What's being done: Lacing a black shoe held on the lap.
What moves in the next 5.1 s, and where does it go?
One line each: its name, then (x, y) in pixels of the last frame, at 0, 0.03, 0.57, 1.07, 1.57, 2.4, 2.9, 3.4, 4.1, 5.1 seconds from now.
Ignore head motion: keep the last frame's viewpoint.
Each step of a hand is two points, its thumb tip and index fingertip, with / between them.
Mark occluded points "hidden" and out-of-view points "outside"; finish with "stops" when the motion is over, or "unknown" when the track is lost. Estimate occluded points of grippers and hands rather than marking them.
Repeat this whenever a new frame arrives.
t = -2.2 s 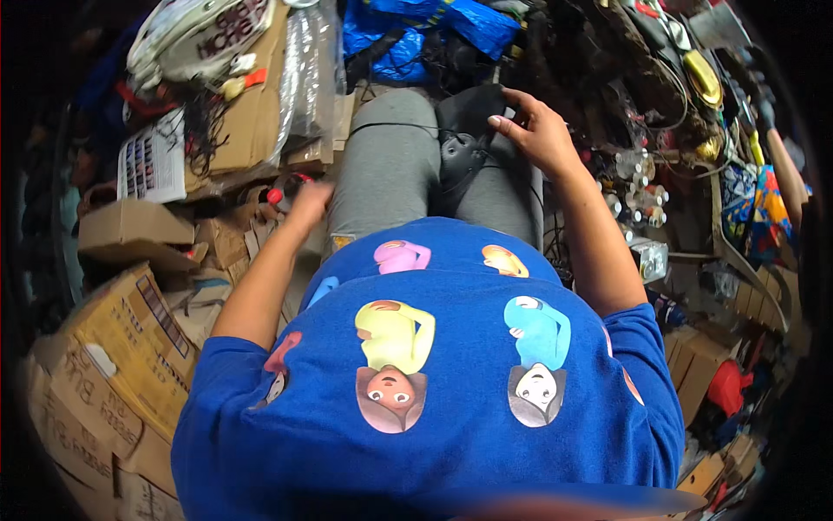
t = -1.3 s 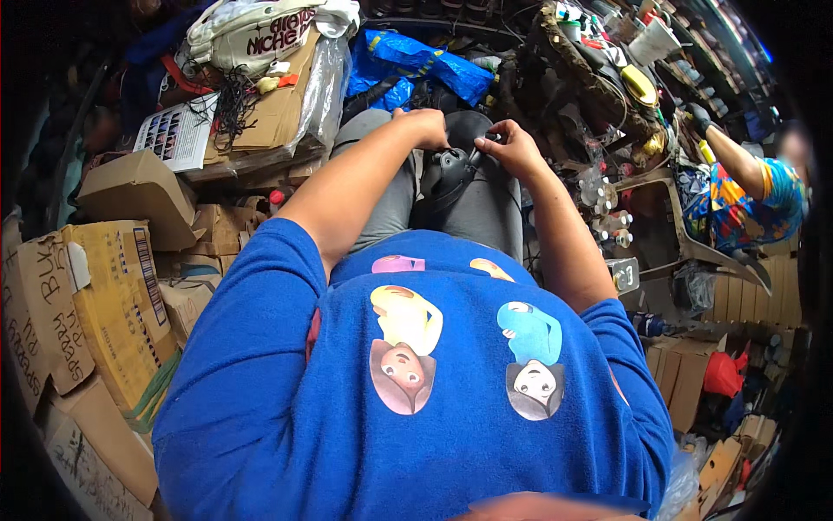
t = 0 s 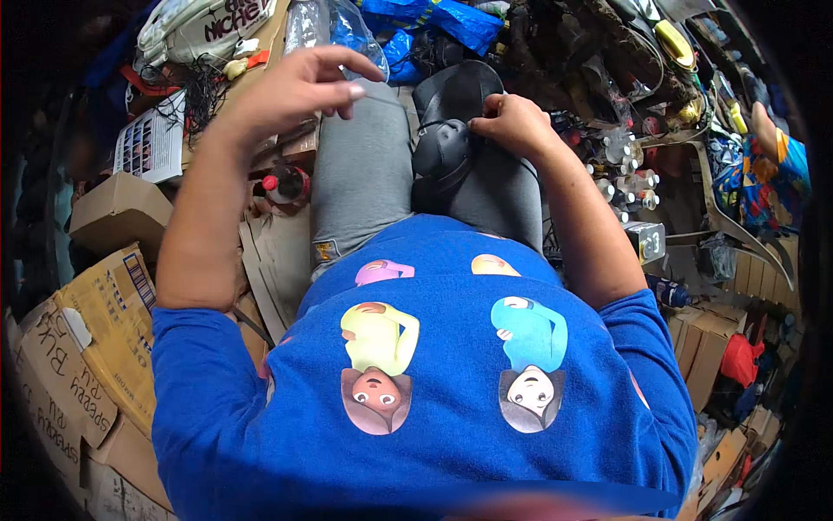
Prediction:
thin black lace: (393, 103) (386, 101) (410, 123) (507, 73) (485, 145) (537, 173) (558, 200) (497, 171) (484, 134) (478, 131)
left hand: (355, 93)/(366, 77) (347, 79)/(362, 64) (426, 50)/(446, 44) unknown
right hand: (474, 129)/(485, 121) (475, 129)/(485, 121) (435, 84)/(412, 92) (535, 96)/(526, 106) (488, 165)/(492, 163) (723, 278)/(720, 273) (765, 386)/(764, 390) (752, 265)/(747, 246) (512, 147)/(503, 135) (506, 142)/(492, 129)

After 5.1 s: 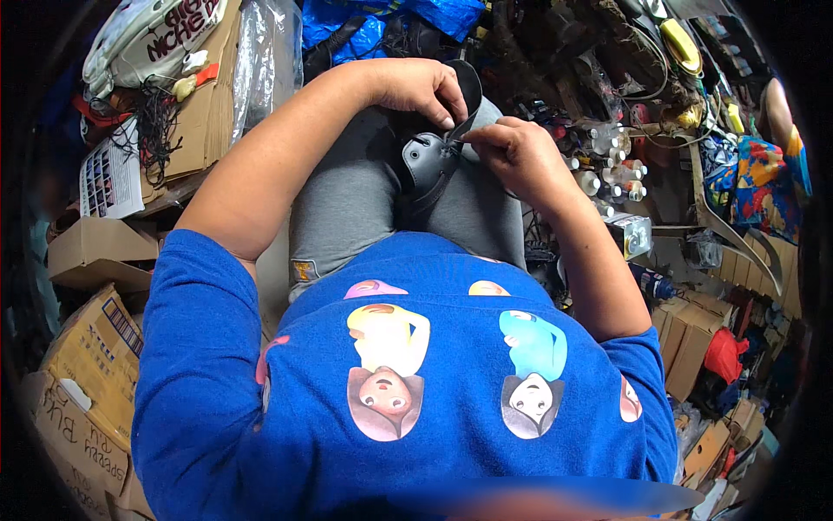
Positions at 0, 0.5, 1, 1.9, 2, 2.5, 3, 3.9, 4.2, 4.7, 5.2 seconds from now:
thin black lace: (456, 142) (451, 139) (455, 142) (409, 126) (408, 127) (411, 134) (396, 123) (425, 127) (427, 135) (430, 136) (440, 138)
left hand: (446, 130)/(460, 122) (437, 134)/(457, 120) (432, 134)/(457, 121) (390, 99)/(414, 81) (377, 104)/(400, 86) (370, 139)/(380, 126) (372, 108)/(374, 105) (401, 124)/(418, 118) (396, 132)/(414, 128) (396, 137)/(412, 132) (397, 139)/(418, 131)
right hand: (487, 153)/(471, 139) (482, 153)/(462, 138) (484, 157)/(467, 145) (481, 168)/(463, 145) (482, 171)/(462, 147) (479, 177)/(461, 146) (479, 173)/(459, 145) (490, 163)/(459, 144) (495, 158)/(461, 143) (487, 157)/(459, 142) (475, 162)/(458, 137)

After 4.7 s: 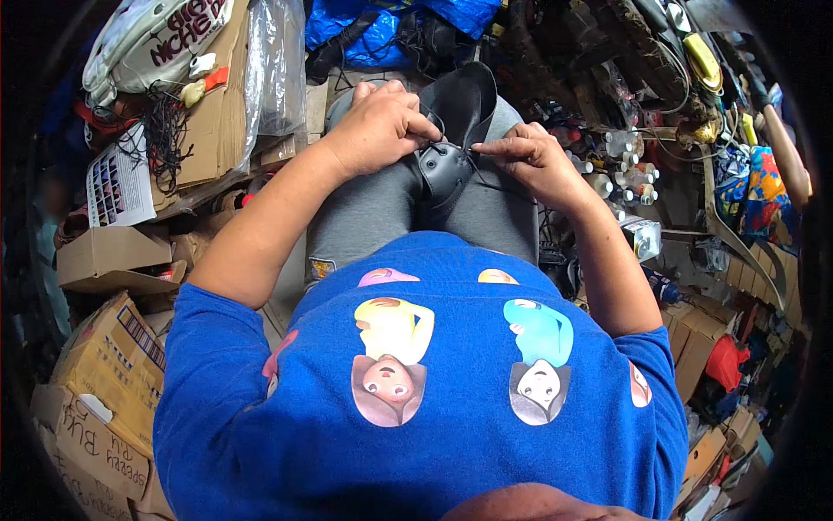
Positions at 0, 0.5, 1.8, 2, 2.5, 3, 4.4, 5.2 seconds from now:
thin black lace: (449, 145) (459, 148) (444, 140) (447, 139) (463, 141) (460, 141) (454, 137) (496, 168)
left hand: (414, 145)/(430, 140) (416, 148)/(437, 140) (428, 131)/(436, 126) (412, 140)/(417, 135) (445, 126)/(451, 119) (437, 133)/(443, 122) (414, 132)/(419, 132) (387, 121)/(364, 131)
right hand: (505, 167)/(478, 152) (493, 173)/(478, 147) (474, 154)/(483, 153) (476, 153)/(486, 154) (475, 150)/(486, 154) (472, 150)/(481, 153) (487, 148)/(483, 143) (573, 138)/(550, 138)

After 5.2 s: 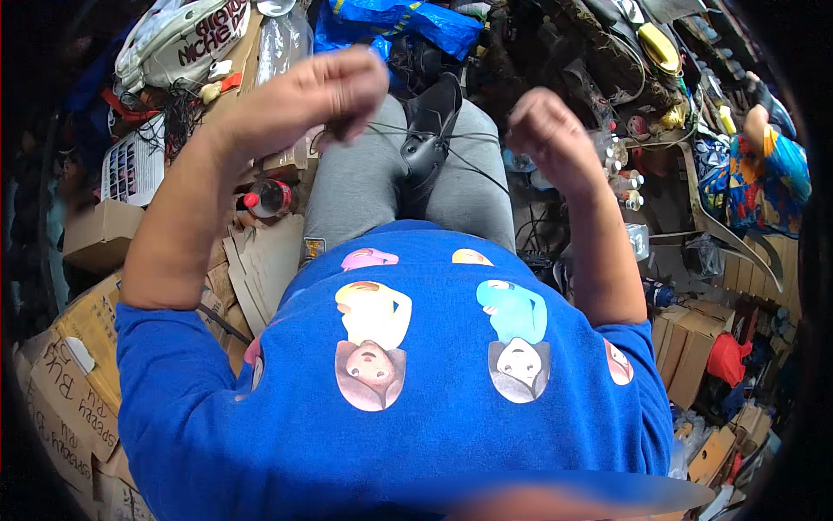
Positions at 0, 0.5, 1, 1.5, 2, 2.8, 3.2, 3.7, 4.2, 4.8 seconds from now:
black leather shoe: (428, 138) (428, 138) (428, 138) (428, 138) (432, 148) (435, 143) (434, 142) (431, 134) (431, 134) (443, 127)
thin black lace: (458, 143) (472, 153) (462, 151) (475, 152) (470, 143) (457, 143) (450, 135) (456, 144) (464, 143) (475, 147)
left hand: (364, 99)/(348, 110) (117, 81)/(116, 67) (335, 127)/(331, 128) (361, 95)/(377, 65) (450, 142)/(459, 114) (442, 139)/(448, 136) (434, 135)/(453, 132) (400, 145)/(406, 122) (327, 60)/(321, 94) (439, 199)/(436, 133)
right hand: (530, 119)/(512, 124) (628, 252)/(634, 241) (501, 164)/(509, 157) (549, 165)/(545, 151) (480, 144)/(478, 134) (473, 156)/(465, 145) (469, 150)/(462, 149) (473, 160)/(479, 147) (554, 126)/(546, 154) (471, 125)/(481, 82)

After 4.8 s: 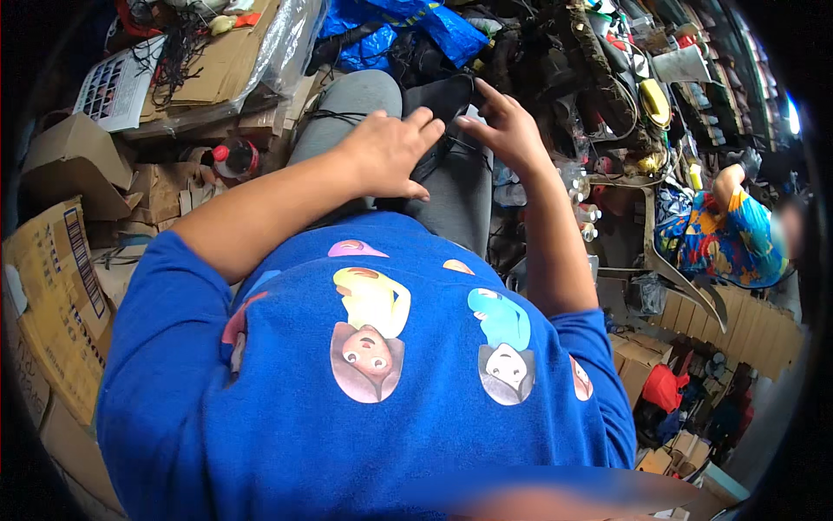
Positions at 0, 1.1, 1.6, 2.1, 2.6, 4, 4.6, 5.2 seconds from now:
black leather shoe: (444, 120) (435, 143) (433, 158) (433, 142) (435, 142) (437, 132) (432, 135) (429, 137)
thin black lace: (469, 146) (465, 167) (462, 161) (472, 155) (464, 148) (406, 145) (421, 141) (421, 143)
left hand: (422, 188)/(434, 124) (423, 208)/(421, 158) (459, 149)/(476, 120) (451, 135)/(465, 118) (448, 139)/(458, 135) (377, 110)/(386, 96) (335, 40)/(334, 36) (380, 128)/(395, 119)
right hand: (468, 125)/(486, 89) (450, 143)/(462, 140) (462, 170)/(471, 173) (487, 180)/(477, 162) (481, 175)/(470, 156) (471, 156)/(471, 154) (469, 167)/(464, 147) (471, 173)/(460, 156)

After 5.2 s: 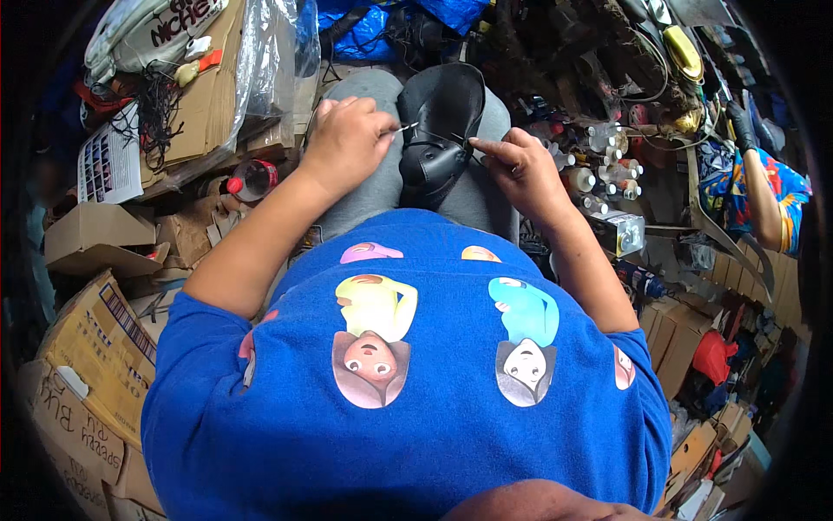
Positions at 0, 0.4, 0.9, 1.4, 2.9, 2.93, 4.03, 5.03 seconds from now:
thin black lace: (429, 143) (460, 141) (465, 142) (465, 142) (457, 138) (458, 138) (464, 142) (466, 144)
left hand: (383, 133)/(397, 120) (427, 139)/(442, 131) (438, 136)/(453, 130) (440, 141)/(454, 137) (422, 131)/(443, 128) (422, 131)/(443, 127) (439, 131)/(456, 131) (455, 141)/(455, 134)
right hand: (493, 162)/(477, 146) (500, 151)/(478, 140) (491, 155)/(475, 140) (489, 161)/(472, 143) (504, 152)/(478, 138) (504, 152)/(478, 138) (488, 153)/(469, 139) (472, 149)/(474, 144)

